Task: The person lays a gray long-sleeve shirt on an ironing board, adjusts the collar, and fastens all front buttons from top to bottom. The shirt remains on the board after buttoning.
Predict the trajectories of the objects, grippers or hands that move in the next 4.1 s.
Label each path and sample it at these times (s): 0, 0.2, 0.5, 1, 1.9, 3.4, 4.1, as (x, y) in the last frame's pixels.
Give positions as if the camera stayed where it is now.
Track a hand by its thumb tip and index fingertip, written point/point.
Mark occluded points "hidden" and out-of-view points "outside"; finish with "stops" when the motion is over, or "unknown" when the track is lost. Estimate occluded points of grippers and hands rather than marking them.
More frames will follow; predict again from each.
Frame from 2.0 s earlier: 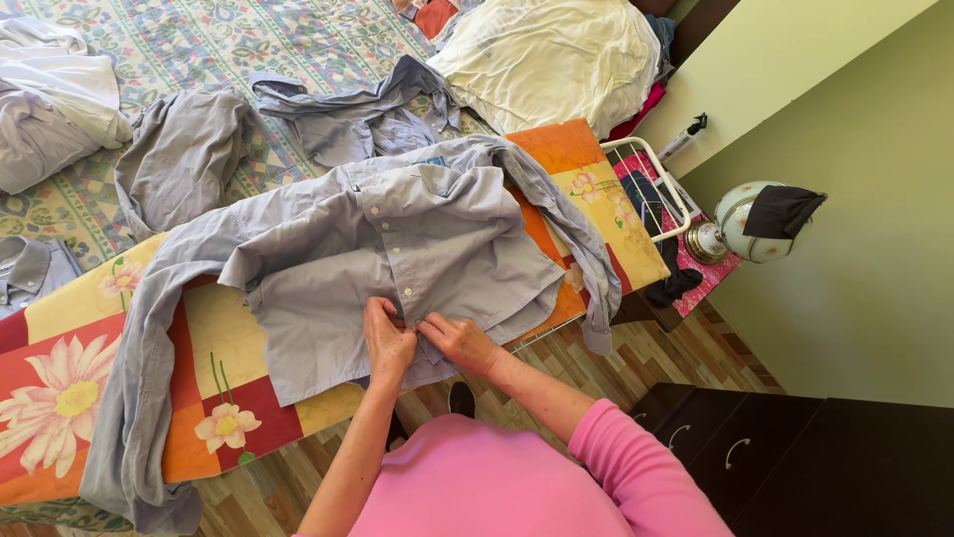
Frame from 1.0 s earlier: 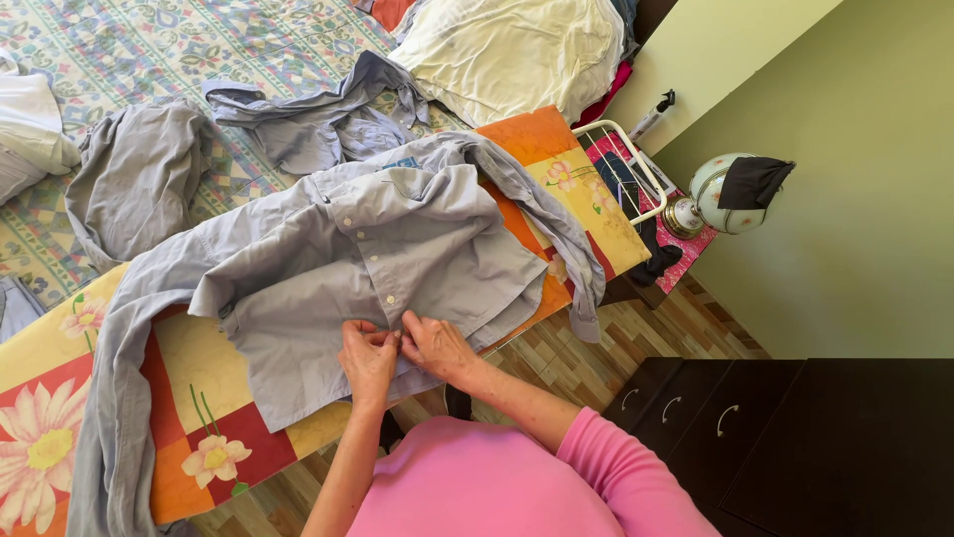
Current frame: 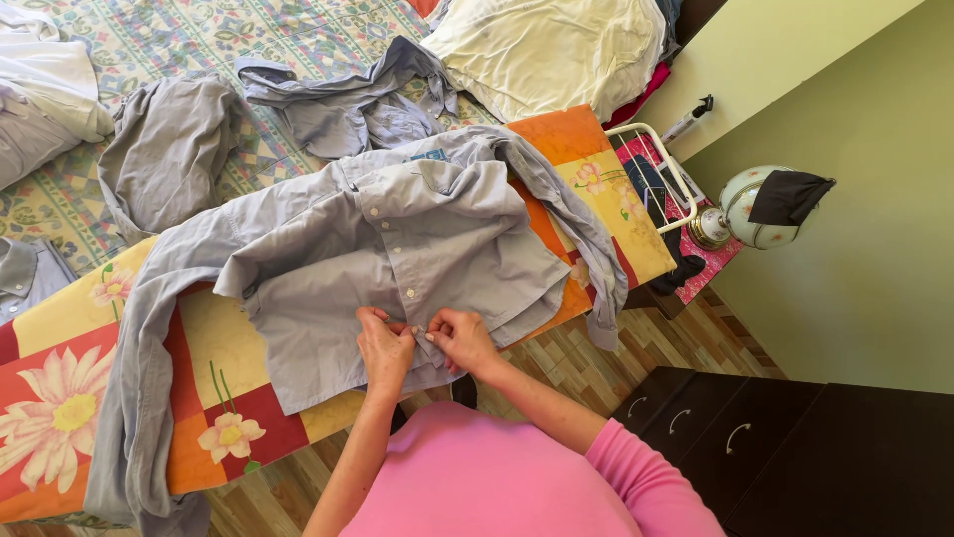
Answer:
gray long-sleeve button-up shirt with chest logo: (395, 248) (396, 247) (395, 247) (394, 248) (397, 247) (412, 299) (422, 341)
left hand: (410, 330)/(385, 318) (410, 330)/(384, 318) (410, 332)/(385, 322) (412, 332)/(385, 322) (282, 342)/(232, 352) (270, 399)/(265, 392) (254, 457)/(259, 460)
right hand: (430, 337)/(430, 336) (428, 335)/(430, 333) (428, 337)/(429, 336) (431, 333)/(418, 329) (538, 256)/(553, 239) (578, 283)/(575, 288) (573, 319)/(571, 318)

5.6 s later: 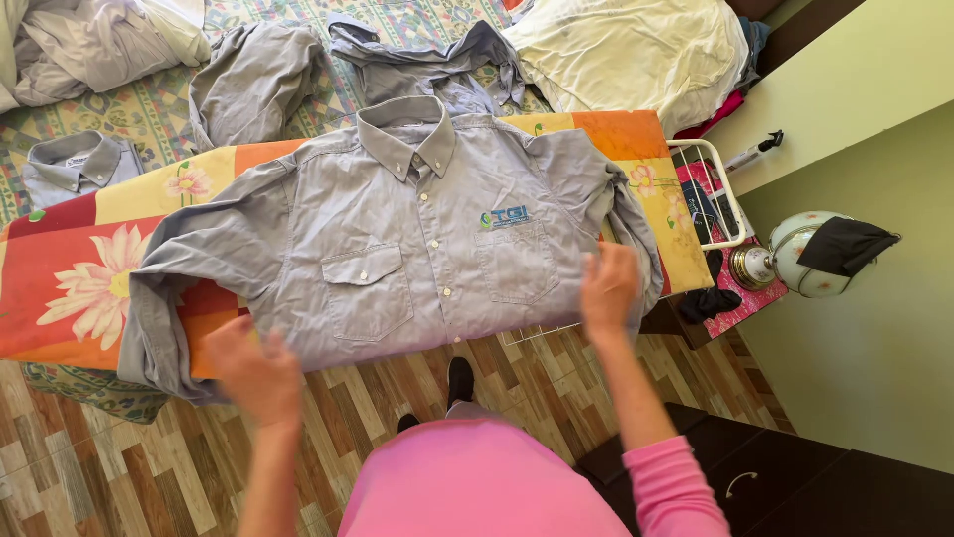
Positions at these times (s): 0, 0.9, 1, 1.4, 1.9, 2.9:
left hand: (273, 334)/(247, 320) (397, 205)/(376, 180) (392, 196)/(373, 171) (354, 156)/(329, 136) (419, 152)/(427, 122) (407, 160)/(397, 148)
right hand: (593, 254)/(597, 249) (447, 196)/(457, 160) (444, 190)/(454, 156) (446, 183)/(460, 152) (413, 203)/(406, 170) (413, 193)/(414, 160)

